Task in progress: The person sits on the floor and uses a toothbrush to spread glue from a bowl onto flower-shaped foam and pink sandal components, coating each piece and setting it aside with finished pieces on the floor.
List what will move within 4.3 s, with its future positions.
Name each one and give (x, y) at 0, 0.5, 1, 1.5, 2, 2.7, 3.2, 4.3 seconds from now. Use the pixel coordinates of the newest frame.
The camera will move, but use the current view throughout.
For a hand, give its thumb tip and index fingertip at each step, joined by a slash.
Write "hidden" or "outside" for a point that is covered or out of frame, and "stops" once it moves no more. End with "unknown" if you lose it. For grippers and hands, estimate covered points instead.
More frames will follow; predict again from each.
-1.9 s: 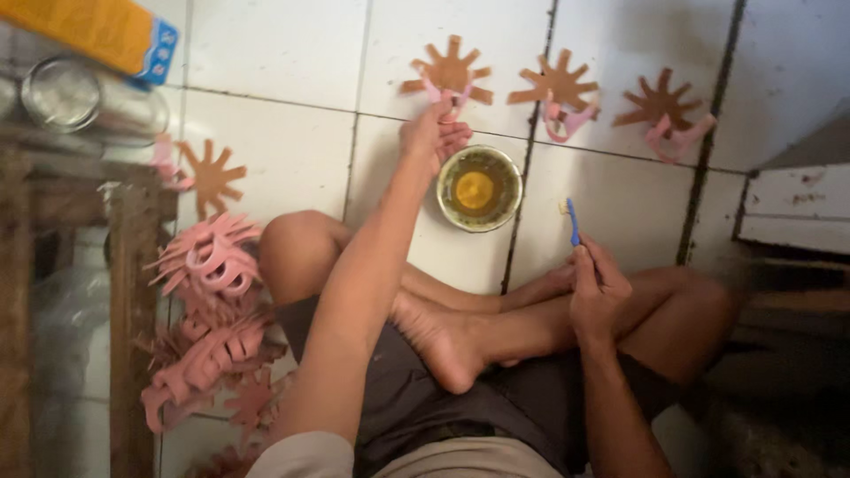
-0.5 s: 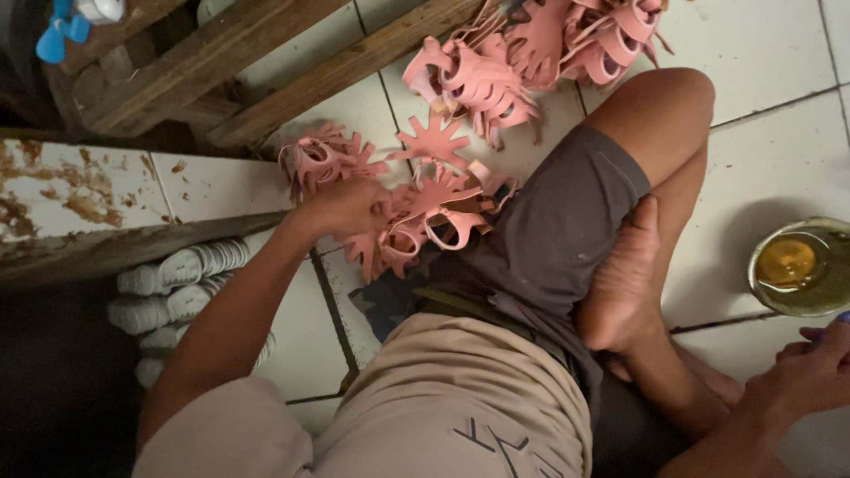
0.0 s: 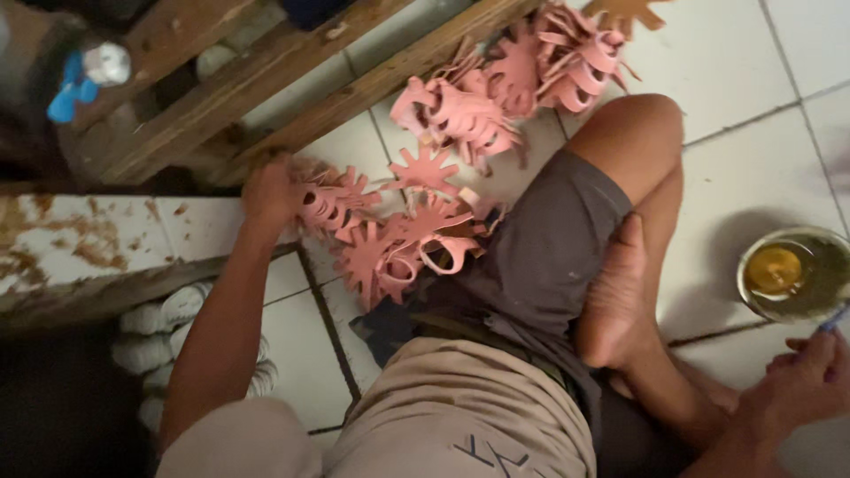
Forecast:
blue toothbrush: (829, 325) (828, 330) (784, 301) (730, 265) (693, 217) (734, 250) (751, 252) (756, 339)
pink and tan flower-shaped sandal upper: hidden hidden hidden hidden (280, 222) (397, 190) (444, 191) (444, 191)
pink and tan flower-shaped sandal upper: hidden hidden hidden hidden hidden hidden (319, 194) (744, 324)
left hand: (300, 178)/(294, 160) (293, 205)/(277, 191) (298, 209)/(301, 219) (326, 218)/(313, 205) (297, 230)/(288, 204) (378, 176)/(375, 155) (311, 188)/(316, 170) (723, 315)/(789, 303)
right hand: (822, 336)/(807, 326) (825, 341)/(808, 342) (815, 327)/(794, 339) (747, 281)/(732, 288) (717, 232)/(675, 217) (745, 259)/(719, 247) (763, 263)/(732, 255) (712, 338)/(703, 325)

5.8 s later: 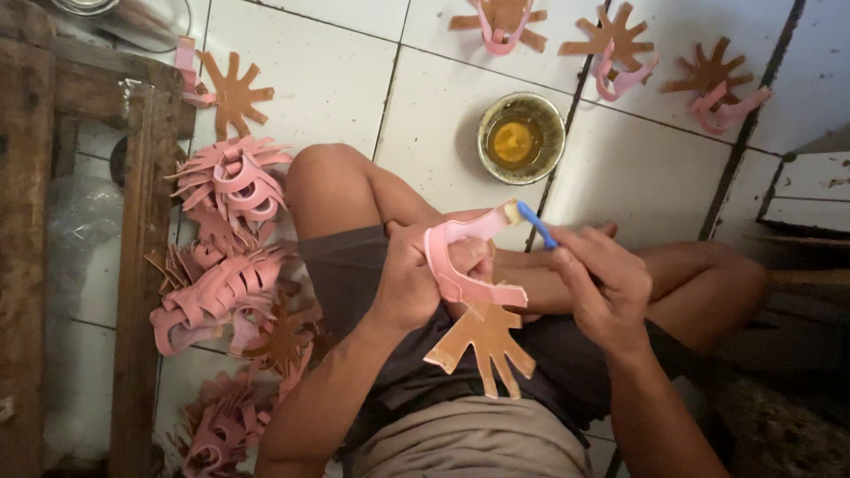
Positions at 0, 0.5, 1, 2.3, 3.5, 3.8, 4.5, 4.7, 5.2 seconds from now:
blue toothbrush: (539, 228) (546, 229) (521, 146) (585, 243) (642, 219) (577, 249) (626, 221) (610, 229) (561, 233)
pink and tan flower-shaped sandal upper: (478, 303) (482, 305) (455, 254) (497, 300) (492, 291) (504, 294) (518, 278) (512, 295) (497, 304)
left hand: (476, 238)/(494, 237) (484, 250)/(505, 231) (439, 245)/(438, 222) (488, 290)/(519, 254) (484, 284)/(513, 260) (499, 291)/(526, 263) (500, 295)/(517, 256) (469, 269)/(498, 247) (504, 304)/(518, 279)
right hand: (560, 250)/(552, 229) (568, 246)/(565, 230) (527, 155)/(531, 153) (601, 252)/(601, 229) (652, 242)/(651, 223) (604, 263)/(600, 243) (586, 245)/(582, 241) (571, 254)/(573, 252) (591, 256)/(586, 224)

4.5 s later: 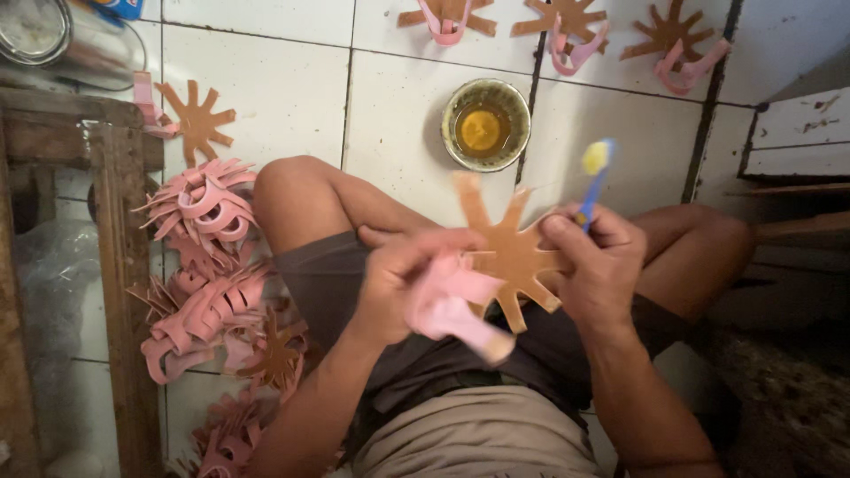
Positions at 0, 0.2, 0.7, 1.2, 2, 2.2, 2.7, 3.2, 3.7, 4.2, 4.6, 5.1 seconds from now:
blue toothbrush: (592, 194) (576, 204) (527, 215) (537, 234) (565, 231) (542, 219) (536, 218) (671, 187) (584, 223) (569, 209) (549, 228) (535, 245)
pink and tan flower-shaped sandal upper: (489, 266) (484, 283) (466, 294) (460, 286) (448, 271) (450, 275) (451, 273) (441, 279) (435, 273) (454, 295) (435, 284) (435, 276)
left hand: (466, 285)/(480, 244) (433, 262)/(461, 236) (473, 293)/(484, 266) (469, 288)/(481, 236) (458, 268)/(473, 233) (460, 270)/(477, 228) (461, 272)/(482, 226) (451, 270)/(460, 224) (442, 262)/(450, 208) (477, 307)/(486, 290) (452, 286)/(460, 250) (450, 273)/(459, 228)
right hand: (556, 224)/(552, 220) (542, 235)/(543, 232) (560, 234)/(549, 203) (563, 242)/(554, 218) (590, 246)/(578, 225) (568, 234)/(562, 212) (568, 230)/(563, 210) (679, 205)/(652, 193) (579, 250)/(564, 228) (532, 243)/(523, 246) (565, 249)/(542, 223) (557, 256)/(546, 233)

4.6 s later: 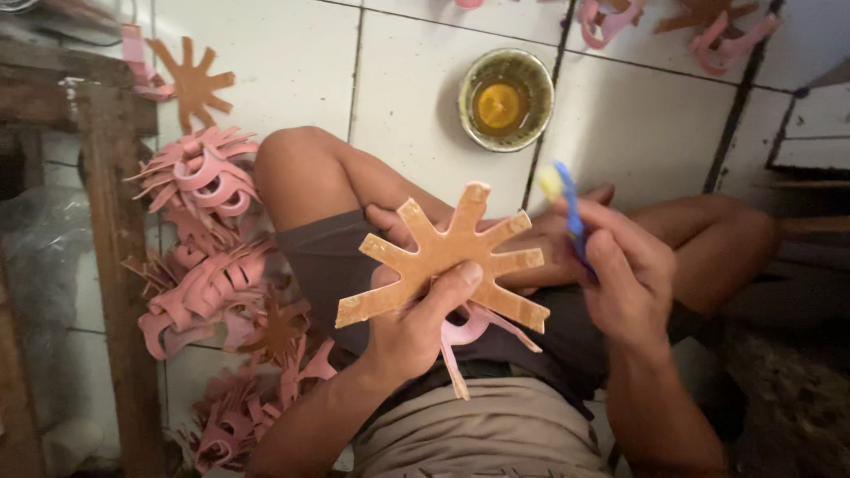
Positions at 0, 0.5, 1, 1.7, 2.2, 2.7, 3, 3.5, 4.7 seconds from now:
blue toothbrush: (572, 216) (557, 235) (551, 215) (581, 188) (535, 198) (535, 194) (541, 139) (545, 120) (584, 172)
pink and tan flower-shaped sandal upper: (449, 272) (450, 265) (415, 232) (418, 227) (408, 220) (413, 219) (397, 205) (342, 192) (430, 194)
left hand: (468, 274)/(477, 237) (467, 262)/(477, 214) (438, 226)/(443, 189) (450, 234)/(450, 196) (430, 200)/(470, 230) (443, 209)/(473, 236) (408, 213)/(435, 199) (408, 203)/(406, 182) (478, 196)/(466, 181)
right hand: (589, 240)/(565, 210) (580, 246)/(570, 222) (575, 239)/(564, 216) (594, 215)/(584, 190) (564, 225)/(556, 204) (561, 223)/(554, 202) (561, 166)/(559, 147) (570, 144)/(568, 133) (599, 201)/(604, 172)

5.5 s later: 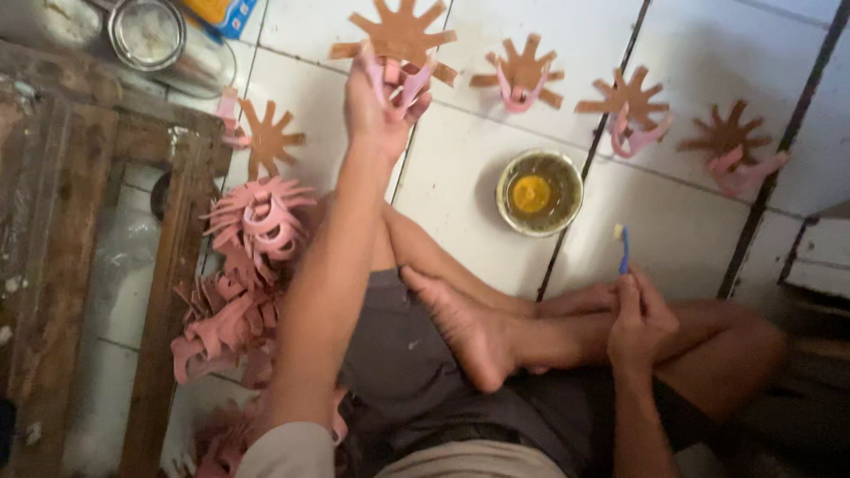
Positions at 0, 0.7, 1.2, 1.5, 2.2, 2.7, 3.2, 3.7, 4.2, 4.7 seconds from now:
blue toothbrush: (624, 255) (579, 221) (579, 213) (592, 197) (605, 191) (610, 192) (616, 190) (608, 201) (603, 238) (576, 271)
pink and tan flower-shaped sandal upper: (396, 50) (415, 50) (418, 66) stops
pink and tan flower-shaped sandal upper: hidden hidden hidden hidden (223, 456) outside (265, 390) stops
pink and tan flower-shaped sandal upper: hidden hidden hidden hidden hidden hidden (241, 443) (218, 426) (479, 285) (489, 324)
left hand: (359, 39)/(389, 69) (419, 69)/(429, 83) (415, 72)/(421, 77) (458, 163)/(453, 144) (171, 454)/(170, 448) outside/(153, 476) (227, 450)/(219, 433) (184, 437)/(173, 415) (452, 288)/(467, 260) (484, 297)/(504, 266)
right hand: (629, 280)/(630, 268) (585, 243)/(583, 227) (588, 234)/(584, 222) (595, 216)/(588, 208) (609, 194)/(602, 201) (610, 190)/(606, 195) (620, 196)/(613, 196) (613, 209)/(602, 213) (611, 252)/(599, 238) (597, 298)/(588, 276)

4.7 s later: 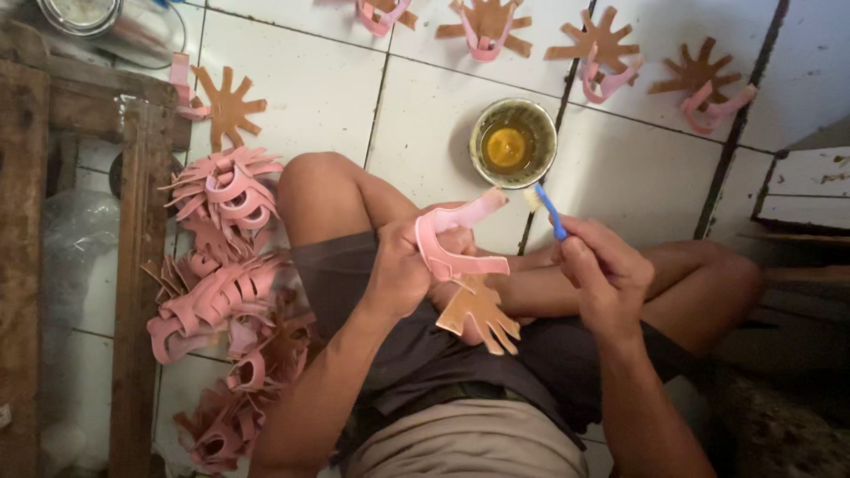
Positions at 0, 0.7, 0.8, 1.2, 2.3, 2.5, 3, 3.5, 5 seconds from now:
blue toothbrush: (551, 216) (565, 236) (542, 235) (636, 220) (543, 210) (541, 162) (621, 180) (543, 245) (563, 252)
pink and tan flower-shaped sandal upper: (467, 276) (473, 299) (475, 308) (462, 257) (473, 305) (444, 274) (457, 286) (478, 302) (481, 288)
left hand: (460, 249)/(478, 217) (471, 260)/(496, 221) (474, 260)/(501, 228) (460, 265)/(454, 238) (465, 309)/(483, 258) (441, 298)/(462, 257) (450, 299)/(480, 251) (481, 322)/(515, 257) (482, 323)/(501, 254)
right hand: (573, 242)/(563, 220) (572, 253)/(568, 232) (567, 250)/(565, 228) (644, 241)/(636, 218) (572, 236)/(568, 214) (554, 182)/(554, 169) (629, 191)/(633, 196) (575, 257)/(572, 231) (589, 271)/(586, 247)

